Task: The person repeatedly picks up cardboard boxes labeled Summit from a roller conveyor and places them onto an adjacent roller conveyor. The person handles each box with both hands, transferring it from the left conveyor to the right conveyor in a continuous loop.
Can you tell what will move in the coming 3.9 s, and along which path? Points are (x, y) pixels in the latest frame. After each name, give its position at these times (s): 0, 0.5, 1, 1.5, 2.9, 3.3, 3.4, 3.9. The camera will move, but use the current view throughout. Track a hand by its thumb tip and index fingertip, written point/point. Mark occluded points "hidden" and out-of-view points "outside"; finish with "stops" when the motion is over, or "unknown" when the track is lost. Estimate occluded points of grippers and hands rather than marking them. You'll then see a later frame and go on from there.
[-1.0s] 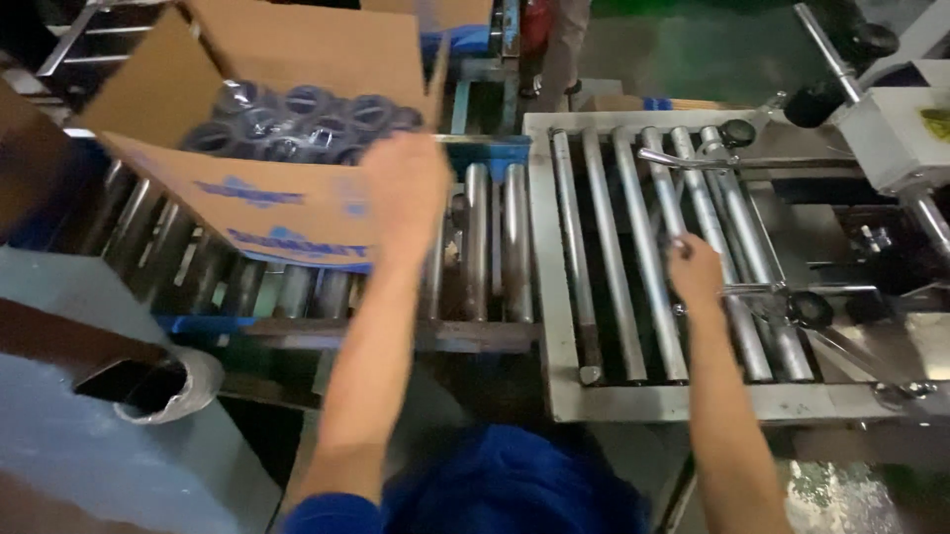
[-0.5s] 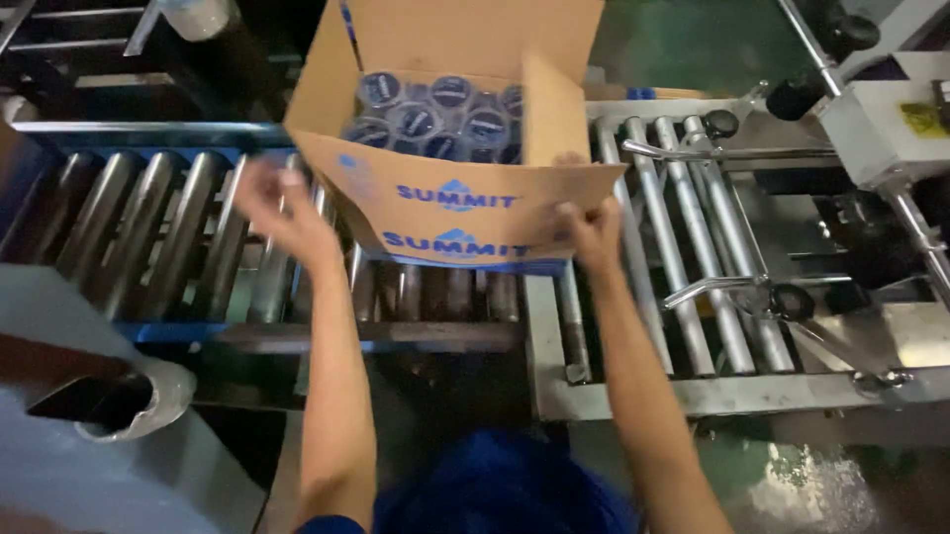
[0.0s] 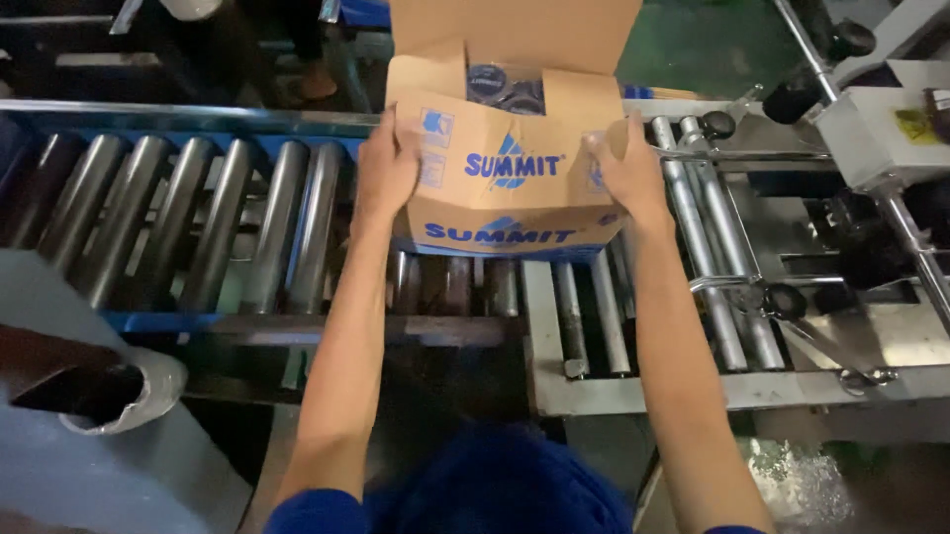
Summit cardboard box: (508, 156) (481, 167) (484, 149) (518, 158) (870, 194) (870, 194) (870, 194) hidden
Summit cardboard box: outside outside outside outside outside (109, 109) (113, 116) (279, 125)
left hand: (411, 129)/(403, 105) (420, 144)/(398, 126) (423, 143)/(391, 132) (432, 180)/(412, 145) unknown
right hand: (591, 139)/(634, 111) (444, 157)/(445, 125) (433, 39)/(468, 50) (444, 98)/(447, 95) (691, 242)/(683, 235) (699, 237)/(690, 233) (699, 239)/(688, 233) (633, 231)/(633, 213)

